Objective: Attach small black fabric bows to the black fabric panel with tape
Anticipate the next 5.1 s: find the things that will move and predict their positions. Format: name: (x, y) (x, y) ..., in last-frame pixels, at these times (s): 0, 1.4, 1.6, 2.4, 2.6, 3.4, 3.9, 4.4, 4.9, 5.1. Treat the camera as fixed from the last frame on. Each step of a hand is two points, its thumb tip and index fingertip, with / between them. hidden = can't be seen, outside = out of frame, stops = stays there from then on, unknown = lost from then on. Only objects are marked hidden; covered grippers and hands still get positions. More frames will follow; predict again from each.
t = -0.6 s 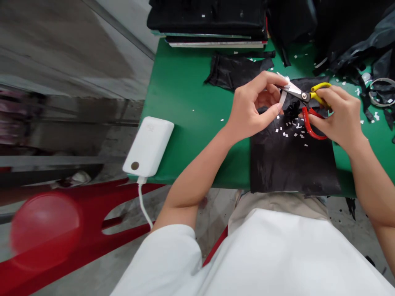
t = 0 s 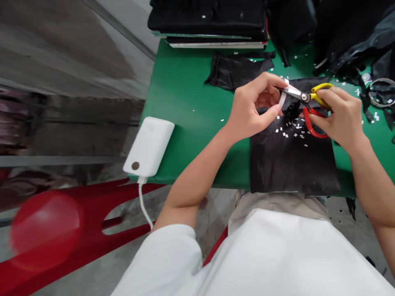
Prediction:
white tape roll: (283, 98) (284, 98) (277, 89) (229, 100) (233, 103) stops
red and yellow scissors: (309, 99) (311, 99) (317, 93) (344, 99) (342, 99) (345, 102) stops
black looped fabric bow: (292, 112) (292, 112) (292, 112) (292, 112) (292, 112) (292, 112) (298, 108) (295, 105) stops
left hand: (286, 107)/(288, 89) (287, 107)/(286, 98) (282, 97)/(281, 84) (247, 104)/(253, 91) (264, 99)/(266, 91) (285, 123)/(292, 107) (303, 127)/(301, 129) (299, 113)/(294, 116) (299, 107)/(291, 111) (299, 107)/(291, 111)
right hand: (307, 112)/(308, 101) (307, 108)/(312, 100) (313, 105)/(318, 95) (335, 105)/(346, 104) (338, 105)/(344, 101) (298, 116)/(295, 116) (299, 113)/(300, 117) (295, 111)/(296, 115) stops

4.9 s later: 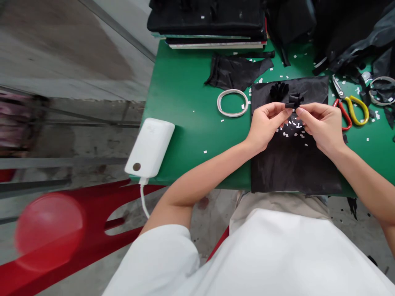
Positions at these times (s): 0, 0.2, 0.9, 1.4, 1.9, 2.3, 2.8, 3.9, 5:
left hand: (298, 107)/(291, 111) (298, 107)/(291, 110) (302, 114)/(288, 117) (303, 114)/(291, 121) (308, 115)/(292, 123) (302, 107)/(294, 119) (304, 114)/(296, 122) (300, 115)/(296, 121) (302, 115)/(288, 121)
right hand: (295, 110)/(294, 112) (294, 111)/(293, 114) (295, 118)/(297, 124) (295, 118)/(298, 124) (297, 113)/(306, 124) (297, 110)/(306, 115) (298, 117)/(297, 124) (299, 113)/(302, 125) (295, 117)/(305, 121)

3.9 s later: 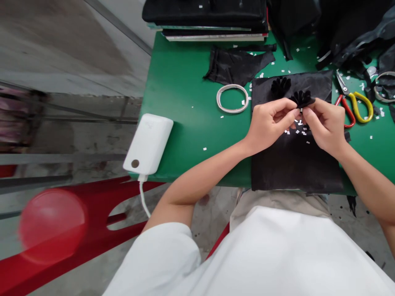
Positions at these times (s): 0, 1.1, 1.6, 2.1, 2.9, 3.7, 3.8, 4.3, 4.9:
left hand: (303, 111)/(299, 118) (305, 111)/(290, 118) (299, 112)/(295, 116) (305, 110)/(292, 121) (299, 110)/(291, 121) (303, 110)/(289, 119) (302, 111)/(288, 119) (297, 111)/(291, 118) (293, 113)/(289, 118)
right hand: (301, 109)/(305, 122) (297, 113)/(308, 118) (297, 110)/(308, 116) (297, 113)/(307, 119) (295, 112)/(307, 119) (294, 110)/(307, 119) (294, 111)/(307, 119) (293, 113)/(306, 119) (299, 113)/(308, 119)

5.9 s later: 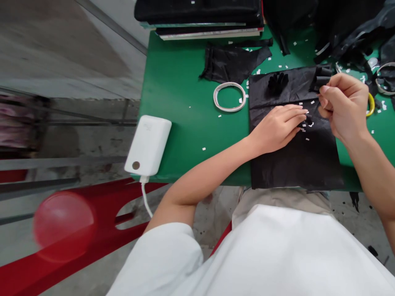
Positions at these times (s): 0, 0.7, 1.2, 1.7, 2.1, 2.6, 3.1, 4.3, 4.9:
black looped fabric bow: (323, 78) (310, 88) (305, 93) (304, 94) (301, 98) (296, 102) (294, 103) (291, 105) (292, 107)
small black fabric loop: (308, 120) (293, 106) (290, 105) (295, 111) (300, 112) hidden hidden hidden hidden
left hand: (299, 128)/(306, 120) (296, 111)/(292, 111) (294, 113)/(291, 100) (293, 113)/(295, 115) (296, 114)/(300, 116) (292, 108)/(294, 111) (292, 110)/(292, 114) (296, 111)/(296, 98) (290, 109)/(292, 90)
right hand: (313, 88)/(328, 98) (303, 97)/(317, 105) (302, 101)/(314, 107) (304, 104)/(313, 108) (299, 107)/(309, 112) (292, 111)/(305, 116) (294, 114)/(303, 118) (295, 113)/(301, 118) (295, 115)/(297, 120)

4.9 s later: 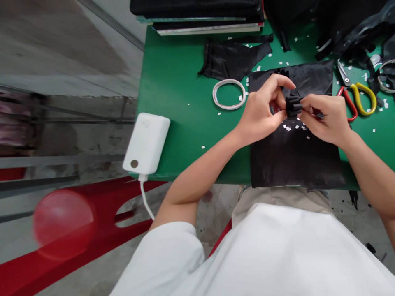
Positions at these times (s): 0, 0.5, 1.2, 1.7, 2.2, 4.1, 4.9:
white tape roll: (229, 95) (229, 95) (229, 95) (229, 95) (229, 95) (255, 51) (277, 67)
red and yellow scissors: (351, 89) (351, 89) (351, 89) (351, 89) (351, 89) (359, 74) (323, 93)
black looped fabric bow: (293, 104) (298, 98) (265, 78) (269, 94) (272, 93) (286, 110) (286, 110)
left hand: (291, 107)/(294, 88) (296, 99)/(292, 83) (273, 102)/(279, 80) (258, 104)/(267, 89) (261, 105)/(267, 85) (256, 61)/(251, 65) (288, 81)/(278, 61)
right hand: (296, 113)/(298, 118) (299, 105)/(297, 111) (301, 102)/(297, 105) (272, 158)/(257, 135) (284, 127)/(288, 98) (337, 70)/(346, 89) (306, 99)/(323, 90)

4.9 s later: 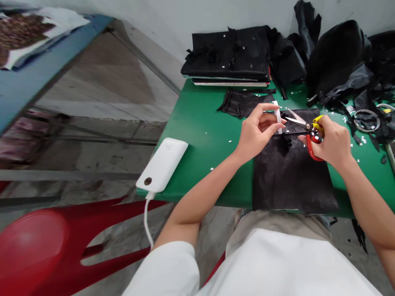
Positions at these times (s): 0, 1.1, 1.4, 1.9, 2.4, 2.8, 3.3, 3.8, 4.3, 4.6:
white tape roll: (278, 118) (283, 121) (284, 121) (282, 121) (281, 119) (279, 117) (232, 124) (235, 127) stops
red and yellow scissors: (311, 131) (310, 127) (309, 127) (309, 126) (309, 127) (310, 125) (334, 119) (332, 126) stops
left hand: (285, 123)/(279, 111) (285, 134)/(286, 113) (284, 136)/(290, 117) (281, 135)/(291, 119) (279, 134)/(290, 119) (274, 130)/(287, 120) (244, 127)/(251, 118) (277, 127)/(280, 129) (277, 134)/(283, 136) (276, 135)/(284, 137)
right hand: (300, 134)/(312, 128) (302, 132)/(312, 125) (303, 131)/(311, 125) (303, 130)/(312, 125) (304, 129)/(313, 127) (306, 128)/(316, 129) (332, 125)/(344, 129) (328, 130)/(340, 133) (287, 146)/(287, 133) (288, 145)/(282, 141)

